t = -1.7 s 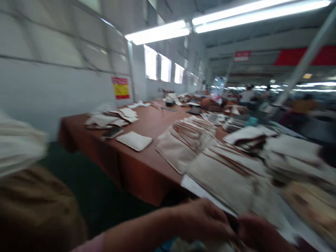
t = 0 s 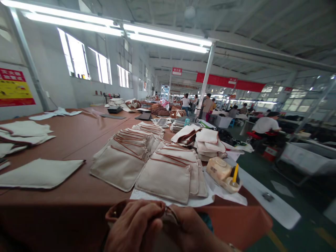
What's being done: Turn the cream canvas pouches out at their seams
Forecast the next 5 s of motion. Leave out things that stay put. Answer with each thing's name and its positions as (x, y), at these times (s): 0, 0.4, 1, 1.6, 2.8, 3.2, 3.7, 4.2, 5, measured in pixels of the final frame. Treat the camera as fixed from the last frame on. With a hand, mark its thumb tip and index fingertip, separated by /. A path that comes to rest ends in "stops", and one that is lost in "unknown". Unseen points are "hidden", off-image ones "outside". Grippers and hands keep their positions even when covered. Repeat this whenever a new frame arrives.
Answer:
cream canvas pouch with brown trim: (167, 231) (194, 124) (203, 141) stops
cream canvas pouch with brown trim: (164, 179) (164, 179) (164, 179) (172, 184) (154, 222) outside outside outside outside
right hand: (162, 231)/(157, 225) (208, 128)/(206, 130) (186, 172)/(186, 173) (187, 167)/(184, 169) (174, 178)/(169, 175) (164, 210)/(163, 213) (159, 223)/(153, 230) (162, 225)/(160, 228) (165, 241)/(161, 251)

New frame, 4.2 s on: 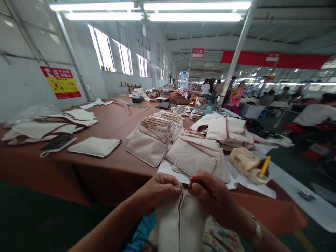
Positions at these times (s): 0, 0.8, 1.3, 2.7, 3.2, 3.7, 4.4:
cream canvas pouch with brown trim: (180, 224) (183, 234) (181, 233) outside outside outside outside
left hand: (184, 195)/(183, 197) (191, 204)/(186, 208) (189, 206)/(182, 209) (193, 215)/(191, 221) (194, 213)/(191, 219) (195, 218)/(189, 222) (200, 227)/(193, 229)
right hand: (193, 189)/(191, 190) (196, 200)/(192, 206) (195, 195)/(191, 205) (194, 200)/(205, 216) (195, 210)/(200, 218) (194, 214)/(194, 218) (212, 232)/(203, 234)

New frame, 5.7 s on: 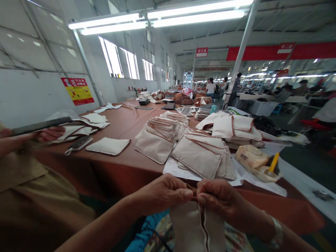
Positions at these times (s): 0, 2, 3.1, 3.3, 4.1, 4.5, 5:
cream canvas pouch with brown trim: (197, 228) (165, 218) (181, 218) (182, 219) (183, 223) (184, 225) (187, 224)
left hand: (195, 191)/(188, 211) (151, 229)/(158, 213) (180, 202)/(180, 196) (185, 201)/(185, 203) (185, 204)/(181, 209) (186, 205)/(182, 210) (181, 199)/(184, 207)
right hand: (199, 200)/(205, 210) (195, 182)/(197, 184) (189, 194)/(192, 196) (190, 195)/(189, 198) (191, 193)/(193, 203) (188, 198)/(195, 207) (184, 199)/(188, 201)

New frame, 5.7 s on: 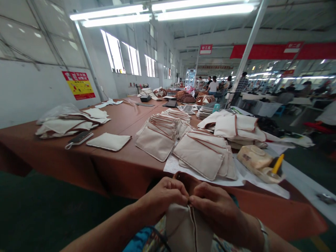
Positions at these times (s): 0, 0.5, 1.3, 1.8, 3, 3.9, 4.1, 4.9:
cream canvas pouch with brown trim: (188, 230) (199, 226) (204, 225) (198, 214) (234, 124) stops
cream canvas pouch with brown trim: (198, 156) (198, 156) (198, 156) (198, 156) hidden (195, 208) (195, 212) (180, 213)
left hand: (188, 202)/(188, 205) (198, 199)/(188, 208) (200, 207)/(192, 210) (200, 183)/(189, 195) (188, 169)/(192, 168) (207, 182)/(204, 183) (205, 186)/(204, 189) (195, 187)/(189, 188)
right hand: (198, 207)/(190, 212) (205, 189)/(206, 204) (204, 199)/(211, 209) (204, 180)/(197, 183) unknown

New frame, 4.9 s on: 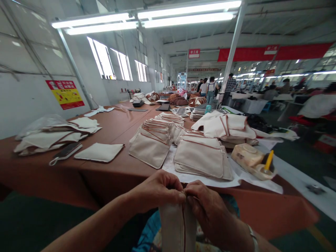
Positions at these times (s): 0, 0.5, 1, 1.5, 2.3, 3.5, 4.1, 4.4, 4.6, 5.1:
cream canvas pouch with brown trim: (177, 226) (179, 229) (185, 226) (189, 228) (189, 227) (191, 241) (191, 239) (197, 235) (194, 235) (193, 237)
left hand: (188, 200)/(182, 201) (189, 201)/(186, 207) (188, 203)/(186, 204) (188, 201)/(189, 203) (189, 201)/(186, 206) (191, 212)/(186, 219) (196, 205)/(189, 212) (189, 222)/(186, 198) (181, 206)/(185, 207) (181, 215)/(180, 219)
right hand: (191, 200)/(185, 200) (192, 202)/(187, 206) (194, 201)/(194, 200) (191, 204)/(193, 205) (189, 197)/(195, 203) (202, 206)/(200, 207) (196, 201)/(200, 213) (197, 199)/(200, 212) (195, 201)/(194, 213) (189, 203)/(189, 211)

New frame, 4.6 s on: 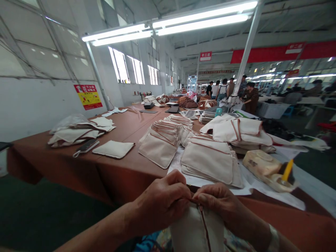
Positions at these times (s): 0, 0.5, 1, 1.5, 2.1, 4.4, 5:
cream canvas pouch with brown trim: (197, 229) (195, 232) (191, 239) (202, 232) (191, 234) outside outside
left hand: (185, 201)/(189, 203) (185, 211)/(184, 214) (194, 212)/(188, 218) (182, 207)/(177, 208) (163, 206)/(164, 210) (171, 219)/(175, 204) (254, 223)/(244, 216)
right hand: (199, 198)/(198, 211) (193, 200)/(193, 209) (192, 209)/(196, 216) (214, 186)/(214, 196) (208, 194)/(213, 203) (235, 219)/(235, 225) (254, 222)/(254, 225)

